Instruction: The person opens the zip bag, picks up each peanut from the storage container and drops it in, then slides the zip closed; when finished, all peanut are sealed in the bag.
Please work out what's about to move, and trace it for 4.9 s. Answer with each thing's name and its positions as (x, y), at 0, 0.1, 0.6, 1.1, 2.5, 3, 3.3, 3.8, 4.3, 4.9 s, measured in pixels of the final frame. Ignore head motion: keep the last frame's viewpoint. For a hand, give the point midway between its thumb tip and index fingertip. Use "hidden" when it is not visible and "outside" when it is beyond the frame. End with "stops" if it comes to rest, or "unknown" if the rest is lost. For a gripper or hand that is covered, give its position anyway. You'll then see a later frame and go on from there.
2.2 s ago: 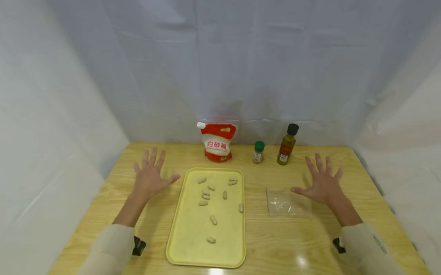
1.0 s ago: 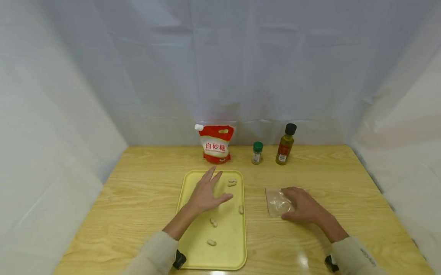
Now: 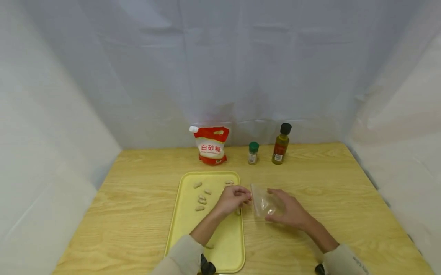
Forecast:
clear zip bag: (269, 203) (268, 203) (268, 204) (263, 206) (260, 207) (260, 207) (261, 208) (262, 206) stops
left hand: (244, 193) (245, 194) (247, 197) (248, 196) (247, 194) (244, 197) (245, 200) (249, 200) (241, 197) (201, 180)
right hand: (259, 201) (258, 201) (256, 198) (250, 203) (253, 198) (255, 201) (253, 204) (250, 197) (250, 201) (252, 200)

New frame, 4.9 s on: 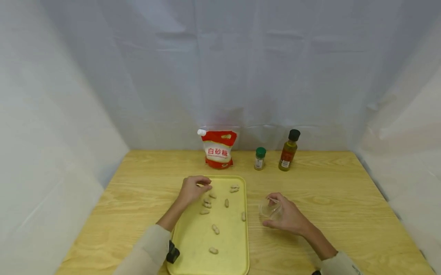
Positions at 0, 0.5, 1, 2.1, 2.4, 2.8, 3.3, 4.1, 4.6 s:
peanut in shell: (203, 187) (203, 187) (204, 187) (254, 202) (264, 207) hidden hidden hidden hidden
left hand: (207, 183) (199, 185) (200, 184) (246, 199) (254, 202) (252, 202) (228, 191) (207, 190) (208, 192)

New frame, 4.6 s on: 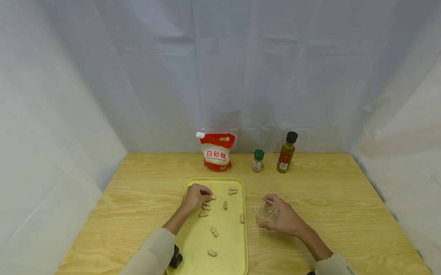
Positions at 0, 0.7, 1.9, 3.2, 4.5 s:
peanut in shell: (212, 198) (227, 194) (264, 211) hidden hidden
peanut in shell: (232, 192) (232, 192) (232, 192) (233, 193) (251, 200)
left hand: (207, 194) (220, 190) (253, 204) (228, 190) (244, 198)

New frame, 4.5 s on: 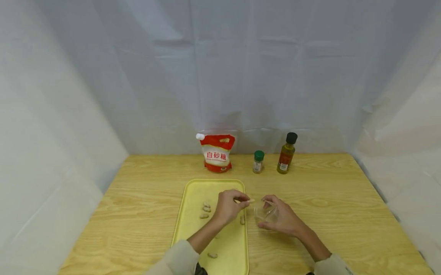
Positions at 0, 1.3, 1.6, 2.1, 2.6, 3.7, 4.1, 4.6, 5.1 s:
peanut in shell: (234, 190) (234, 190) (234, 190) (234, 191) (235, 189) (261, 208) hidden hidden hidden
left hand: (244, 199) (233, 190) (228, 186) (228, 187) (229, 187) (253, 205) (247, 203) (226, 196) (222, 200)

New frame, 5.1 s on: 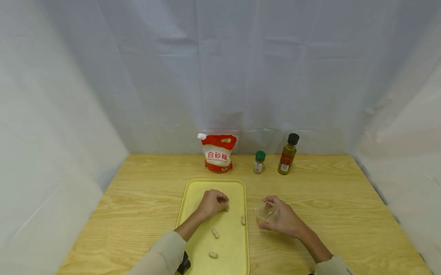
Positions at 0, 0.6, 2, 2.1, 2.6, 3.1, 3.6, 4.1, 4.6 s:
peanut in shell: (207, 205) (207, 205) (207, 205) (207, 205) (207, 205) (207, 204) (208, 204) (216, 199) (240, 201)
left hand: (223, 200) (225, 200) (249, 200) (245, 200) (218, 197) (203, 198) (203, 200) (209, 196) (233, 197)

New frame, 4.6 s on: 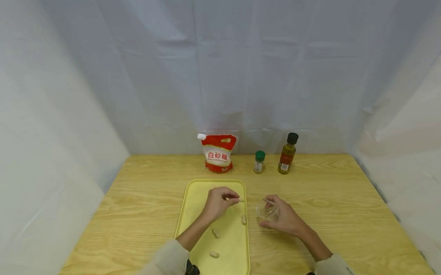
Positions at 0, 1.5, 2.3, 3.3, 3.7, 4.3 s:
peanut in shell: hidden hidden (207, 208) (249, 207) (264, 211) hidden
left hand: (233, 197) (213, 199) (204, 205) (241, 205) (255, 208) (238, 205)

